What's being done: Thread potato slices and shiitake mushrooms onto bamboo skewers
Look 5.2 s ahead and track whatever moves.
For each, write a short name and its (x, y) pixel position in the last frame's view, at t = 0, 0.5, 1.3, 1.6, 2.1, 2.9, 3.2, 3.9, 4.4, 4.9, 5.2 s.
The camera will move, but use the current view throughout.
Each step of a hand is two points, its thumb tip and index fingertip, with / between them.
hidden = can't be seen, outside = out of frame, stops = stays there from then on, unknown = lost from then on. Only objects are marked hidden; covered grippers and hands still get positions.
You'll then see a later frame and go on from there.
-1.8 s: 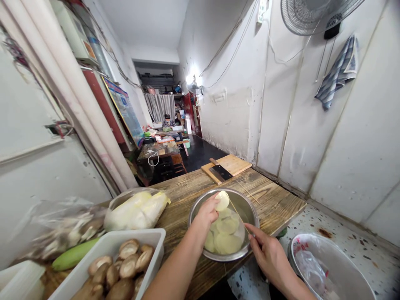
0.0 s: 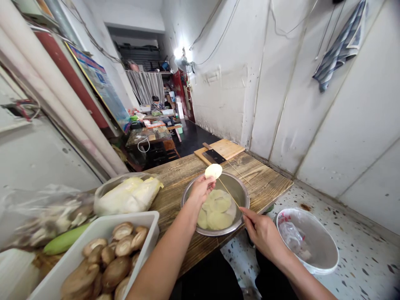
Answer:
bamboo skewer: (234, 200) (234, 200) (235, 202) (236, 202) (232, 195) (230, 187) (230, 190) (227, 186) (230, 185) (246, 186) (245, 200)
large potato slice: (213, 172) (216, 173) (219, 173) (221, 176) (219, 179) (221, 179) (222, 181) (225, 182) (228, 182) (246, 186) (246, 202)
left hand: (216, 178)/(213, 175) (216, 178)/(214, 175) (219, 179)/(218, 176) (222, 180)/(219, 176) (222, 177)/(218, 175) (215, 175)/(217, 174) (217, 177)/(218, 176) (220, 179)/(220, 178) (225, 179)/(224, 181) unknown

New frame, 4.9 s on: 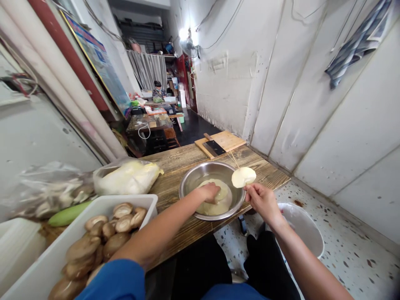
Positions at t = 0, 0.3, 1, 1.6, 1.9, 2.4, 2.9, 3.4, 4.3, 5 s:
bamboo skewer: (244, 177) (241, 190) (237, 197) (234, 197) (233, 194) (232, 194) (232, 194) (225, 189) (229, 177) (243, 176)
large potato slice: (244, 177) (242, 191) (239, 200) (234, 197) (234, 196) (234, 196) (232, 194) (224, 187) (230, 177) (244, 178)
potato slice: hidden (218, 182) (213, 166) (217, 169) (215, 168) (213, 167) (216, 168) (212, 166) (222, 162) (238, 162)
right hand: (247, 185)/(244, 192) (249, 199)/(253, 215) (246, 206)/(252, 220) (240, 203)/(244, 215) (240, 204)/(243, 216) (240, 205)/(239, 214) (237, 201)/(235, 210) (230, 196)/(227, 204) (232, 183)/(230, 194) (247, 186)/(245, 193)

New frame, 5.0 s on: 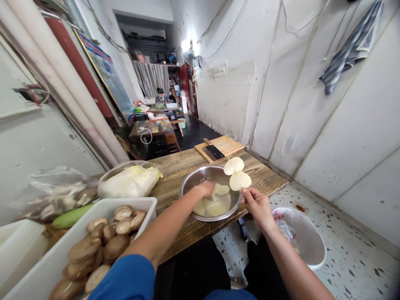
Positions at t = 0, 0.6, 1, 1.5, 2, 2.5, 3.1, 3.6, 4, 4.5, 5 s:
bamboo skewer: (239, 179) (238, 181) (238, 186) (237, 195) stops
large potato slice: (240, 181) (238, 181) (239, 189) (239, 195) stops
potato slice: (234, 166) (232, 168) (231, 175) (229, 182) (227, 185) stops
small potato slice: hidden (228, 187) (215, 170) (210, 169) (210, 170) (211, 167) stops
left hand: (211, 202)/(216, 191) (225, 194)/(220, 196) (218, 175)/(219, 176) (211, 170)/(210, 166) (212, 170)/(213, 167) stops
right hand: (243, 188)/(241, 196) (243, 190)/(242, 199) (243, 194)/(246, 207) (246, 201)/(249, 215) (246, 203)/(249, 216) (248, 203)/(249, 215) (248, 205)/(248, 214) (246, 204)/(247, 214) stops

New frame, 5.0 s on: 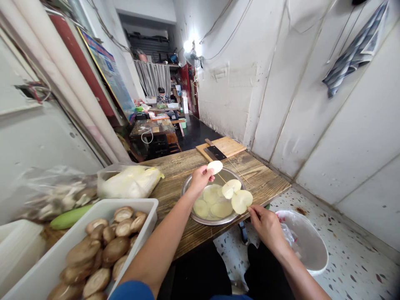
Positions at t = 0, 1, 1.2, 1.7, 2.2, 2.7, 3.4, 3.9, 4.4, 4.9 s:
bamboo skewer: (239, 198) (238, 197) (237, 198) (234, 197) (232, 201) (240, 224) (233, 213) stops
large potato slice: (242, 202) (239, 197) (238, 199) (233, 197) (233, 207) (232, 216) (232, 216) (229, 218) (231, 218) (232, 216)
potato slice: (231, 188) (229, 184) (229, 185) (227, 182) hidden hidden hidden hidden hidden hidden
small potato slice: (215, 167) (220, 170) (219, 171) (222, 164) (221, 168) (222, 170) (220, 171) stops
left hand: (215, 169)/(215, 171) (217, 168)/(218, 170) (216, 167)/(215, 169) (217, 163)/(217, 163) (216, 165)/(216, 165) (218, 168)/(221, 168) (218, 167)/(216, 169) stops
right hand: (249, 207)/(248, 217) (246, 205)/(242, 211) (245, 207)/(241, 211) (236, 181)/(233, 179) (224, 176)/(222, 181) (224, 180)/(223, 186) stops

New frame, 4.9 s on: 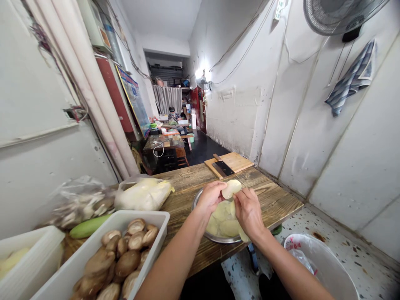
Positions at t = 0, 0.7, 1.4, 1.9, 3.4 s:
bamboo skewer: (244, 231) (246, 216) (246, 210) (243, 210) (244, 213)
large potato slice: (244, 233) (246, 215) (244, 208) (240, 207) (244, 211)
potato slice: hidden (236, 200) (237, 193) (231, 193) (236, 194)
small potato slice: (232, 188) (226, 184) (231, 182) (226, 181) (231, 183)
left hand: (229, 185)/(227, 185) (224, 181)/(222, 182) (228, 180)/(232, 181) (222, 180)/(231, 181) (233, 194)/(237, 192)
right hand: (236, 194)/(233, 201) (257, 229)/(254, 233) (254, 221)/(249, 229) (251, 221)/(246, 228) (249, 222)/(245, 228)

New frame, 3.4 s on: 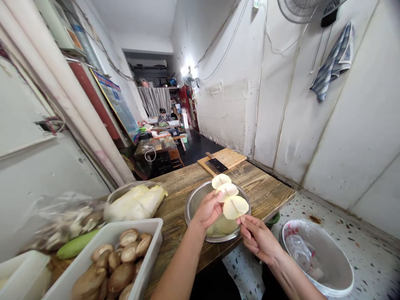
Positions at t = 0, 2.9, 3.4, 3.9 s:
bamboo skewer: (236, 209) (226, 202) (226, 202) (226, 210)
large potato slice: (236, 208) (226, 200) (227, 199) (224, 207)
potato slice: (227, 192) (216, 182) (217, 182) (216, 186)
small potato slice: (221, 181) (212, 172) (213, 173) (208, 176)
left hand: (224, 192)/(228, 189) (224, 192)/(229, 196) (225, 190)/(228, 195) (213, 179)/(218, 180)
right hand: (241, 219)/(238, 224) (228, 211)/(229, 221) (228, 213)/(225, 220) (230, 219)/(230, 228)

